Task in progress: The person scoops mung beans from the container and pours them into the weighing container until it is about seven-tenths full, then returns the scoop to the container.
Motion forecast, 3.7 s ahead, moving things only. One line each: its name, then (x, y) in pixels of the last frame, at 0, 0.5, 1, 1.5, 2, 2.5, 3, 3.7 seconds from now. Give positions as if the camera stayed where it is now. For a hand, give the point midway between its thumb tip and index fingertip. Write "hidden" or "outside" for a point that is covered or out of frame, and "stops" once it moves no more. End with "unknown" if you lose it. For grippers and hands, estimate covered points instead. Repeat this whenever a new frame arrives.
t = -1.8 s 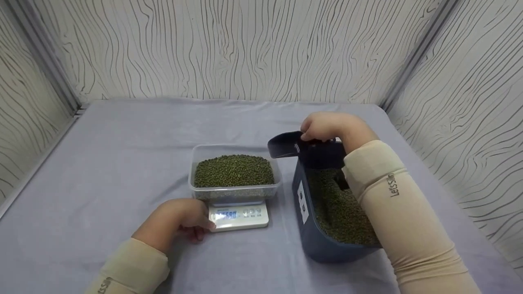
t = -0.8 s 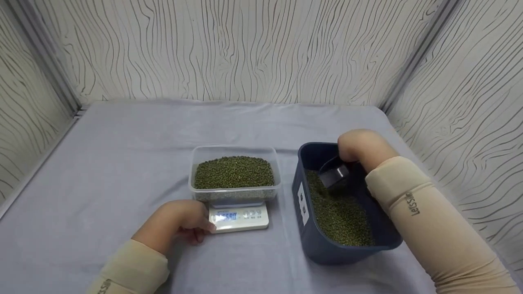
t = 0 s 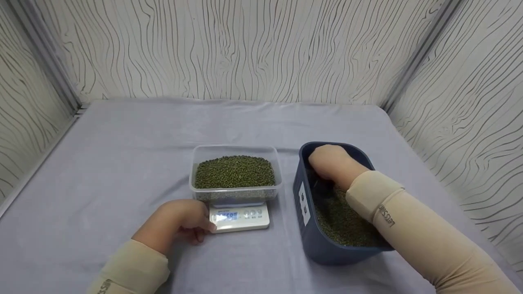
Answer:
black plastic scoop: (322, 187) (321, 198) (324, 210) (329, 214) (335, 201) (339, 186) (343, 165) (343, 156)
right hand: (329, 178) (326, 191) (330, 199) (340, 202) (351, 187) (359, 176) (369, 163) (368, 161)

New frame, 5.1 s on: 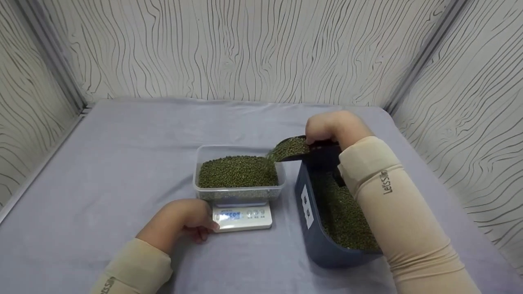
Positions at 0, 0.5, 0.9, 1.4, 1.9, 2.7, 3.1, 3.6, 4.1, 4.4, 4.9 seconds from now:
black plastic scoop: (292, 149) (286, 153) (282, 151) (281, 155) (303, 148) (334, 177) (335, 188) (334, 203) (329, 211) (329, 217) (333, 216)
right hand: (318, 150) (308, 142) (299, 142) (304, 148) (329, 147) (354, 164) (344, 177) (339, 193) (336, 207) (332, 213) (341, 205)

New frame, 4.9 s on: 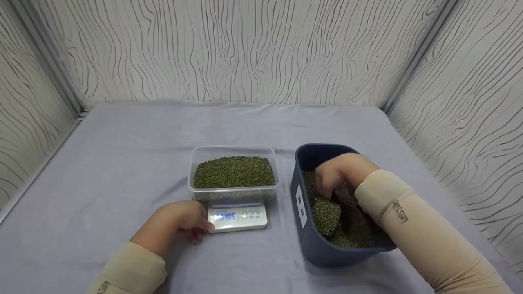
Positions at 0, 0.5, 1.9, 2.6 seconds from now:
black plastic scoop: (327, 215) (333, 201) (337, 157) (316, 145)
right hand: (335, 204) (344, 190) (360, 160) (340, 149)

